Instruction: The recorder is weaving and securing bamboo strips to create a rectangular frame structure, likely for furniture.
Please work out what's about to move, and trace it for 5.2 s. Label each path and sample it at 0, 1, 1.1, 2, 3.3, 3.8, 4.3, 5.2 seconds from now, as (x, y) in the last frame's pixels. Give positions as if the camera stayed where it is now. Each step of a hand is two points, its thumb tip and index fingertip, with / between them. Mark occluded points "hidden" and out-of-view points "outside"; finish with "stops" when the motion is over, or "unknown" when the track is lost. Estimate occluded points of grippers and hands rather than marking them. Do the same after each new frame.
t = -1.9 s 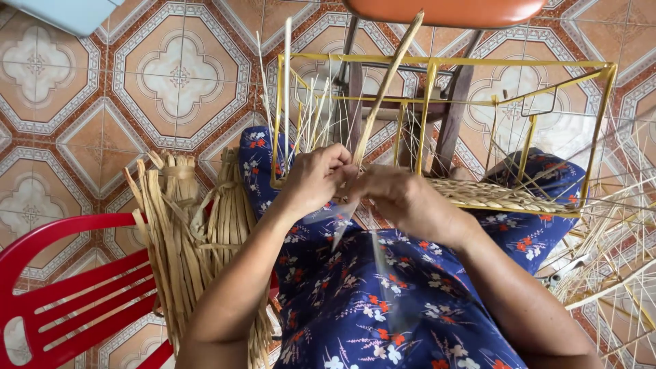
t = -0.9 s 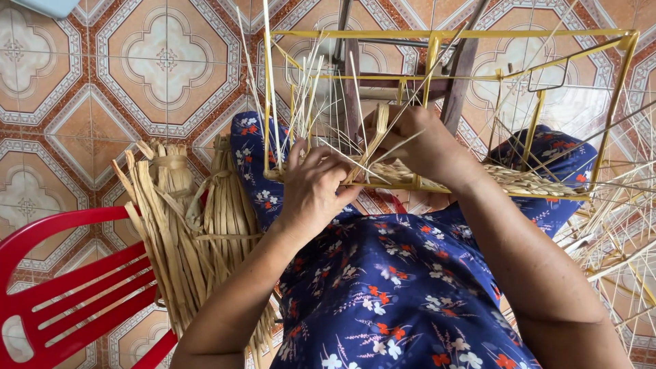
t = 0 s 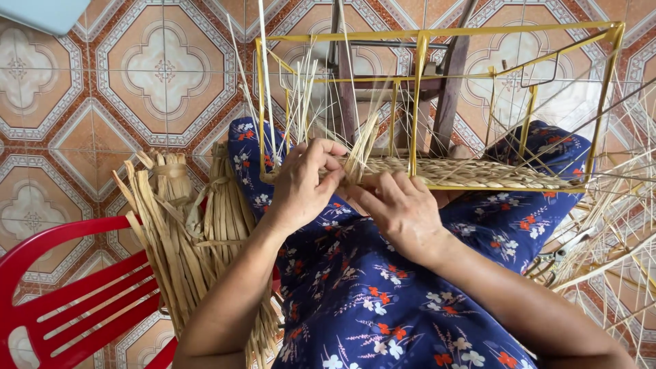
flat tan weaving strand: (361, 152) (381, 234) (357, 237) (378, 116) (356, 137) (356, 158) (361, 161) (412, 206)
left hand: (343, 171)/(338, 152) (345, 171)/(344, 175) (345, 175)/(347, 176) (357, 161)/(350, 167) (358, 188)/(345, 167) (353, 182)/(346, 170) (362, 176)/(347, 178) (358, 178)/(348, 175)
right hand: (372, 207)/(353, 186) (391, 245)/(379, 245) (365, 251)/(357, 253) (379, 214)/(365, 216) (365, 130)/(370, 128) (355, 149)/(355, 145) (361, 210)/(363, 211) (401, 223)/(394, 222)

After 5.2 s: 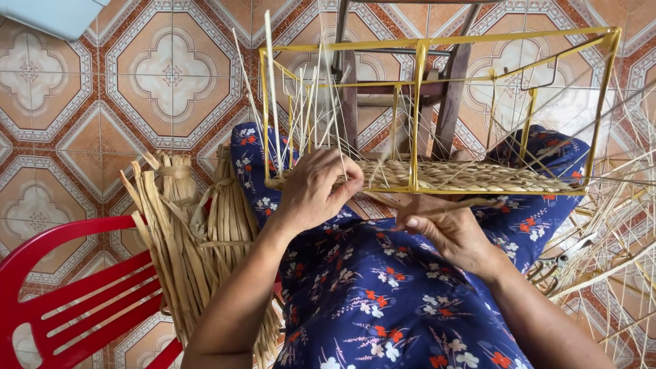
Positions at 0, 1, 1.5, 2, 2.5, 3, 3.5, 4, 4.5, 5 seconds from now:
flat tan weaving strand: (415, 210) (399, 105) (389, 152) (368, 168) (377, 161) (390, 232) (418, 234) (393, 238) (408, 117) (381, 156)
left hand: (362, 182)/(352, 180) (365, 180)/(362, 167) (378, 196)/(368, 182) (371, 196)/(366, 181) (367, 182)/(356, 182) (374, 180)/(368, 171) (373, 185)/(377, 182) (374, 199)/(369, 180) (370, 168)/(363, 171) (382, 192)/(365, 179)
right hand: (405, 226)/(397, 226) (390, 121)/(373, 108) (390, 150)/(390, 151) (376, 166)/(379, 155) (417, 197)/(416, 185) (412, 264)/(407, 281) (389, 215)/(395, 209) (375, 217)/(363, 231) (400, 185)/(387, 179) (389, 131)/(377, 129)

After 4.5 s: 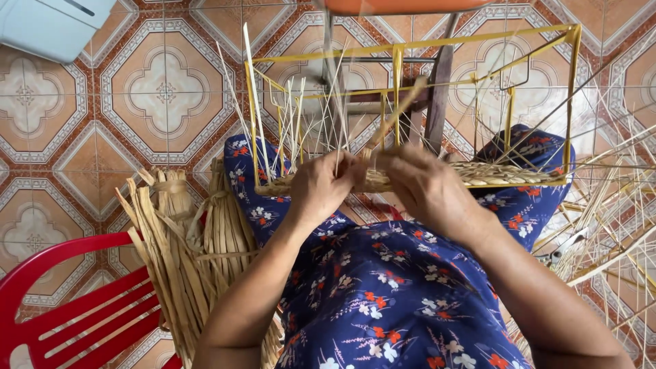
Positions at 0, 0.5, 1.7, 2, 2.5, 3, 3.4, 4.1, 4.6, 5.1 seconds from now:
flat tan weaving strand: (394, 117) (367, 156) (382, 170) (383, 223) (417, 225) (381, 248) (382, 132) (379, 160) (387, 166) (381, 170)
left hand: (360, 168)/(354, 172) (372, 192)/(355, 179) (378, 179)/(363, 183) (377, 178)/(360, 179) (376, 181)/(363, 178) (375, 202)/(377, 186) (372, 170)/(369, 173) (390, 214)/(376, 190) (387, 193)/(373, 178) (384, 192)/(372, 175)
right hand: (388, 184)/(374, 178) (374, 131)/(363, 130) (384, 206)/(381, 206) (402, 238)/(401, 256) (410, 215)/(404, 225) (380, 235)/(385, 256) (395, 184)/(385, 172) (386, 150)/(385, 135) (398, 159)/(395, 143) (387, 168)/(389, 152)

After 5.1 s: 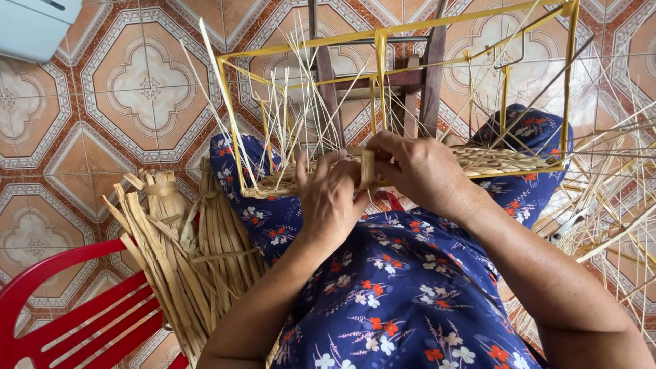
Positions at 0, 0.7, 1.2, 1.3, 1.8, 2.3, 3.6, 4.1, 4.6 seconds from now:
flat tan weaving strand: (368, 167) (378, 165) (402, 211) (392, 194) (400, 214) (379, 161) (380, 175) (381, 183) (392, 205)
left hand: (375, 188)/(361, 172) (363, 177)/(359, 177) (366, 174)/(359, 176) (366, 174)/(359, 174) (371, 185)/(369, 169) (381, 185)/(372, 170) (378, 184)/(364, 180) (377, 179)/(365, 176) (382, 178)/(367, 178)
right hand: (374, 165)/(375, 147) (379, 196)/(369, 200) (422, 225)/(418, 206) (396, 212)/(396, 191) (395, 197)/(384, 225) (385, 147)/(376, 131) (411, 189)/(406, 166) (383, 194)/(371, 202) (405, 231)/(401, 238)

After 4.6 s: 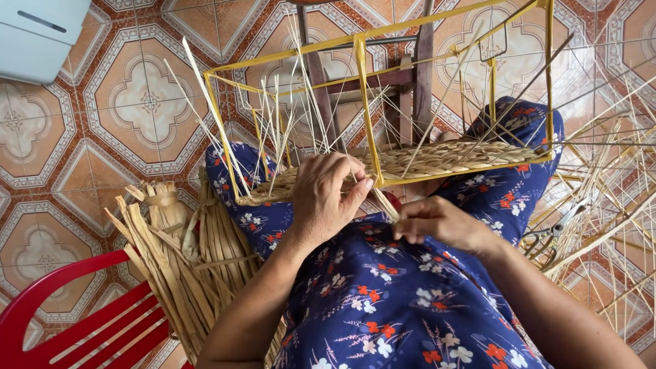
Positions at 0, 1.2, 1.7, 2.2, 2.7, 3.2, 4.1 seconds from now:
flat tan weaving strand: (386, 205) (375, 145) (388, 171) (386, 170) (385, 175) (383, 183) (408, 202)
left hand: (372, 179)/(358, 179) (376, 168)/(368, 173) (388, 193)/(371, 175) (384, 194)/(374, 174) (388, 189)/(369, 168) (375, 188)/(369, 180) (389, 194)/(391, 178)
right hand: (401, 230)/(398, 238) (411, 171)/(392, 158) (397, 170)/(385, 152) (395, 166)/(391, 147) (394, 168)/(390, 159) (391, 177)/(390, 177) (425, 216)/(436, 245)

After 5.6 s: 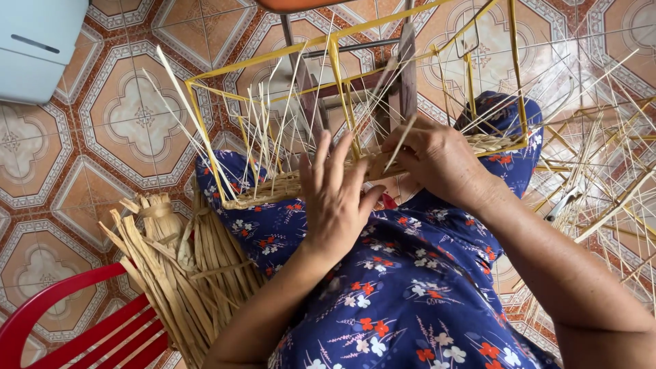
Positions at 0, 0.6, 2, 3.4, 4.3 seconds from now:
flat tan weaving strand: (377, 166) (376, 171) (377, 190) hidden hidden
long pale strip: (615, 207) (615, 207) (615, 207) outside outside
left hand: (384, 188)/(367, 162) (383, 182)/(371, 180) (377, 174)/(374, 171) (374, 176)/(368, 175) (380, 179)/(374, 176)
right hand: (395, 153)/(390, 146) (394, 166)/(389, 152) (380, 198)/(379, 226) (584, 243)/(591, 252) outside

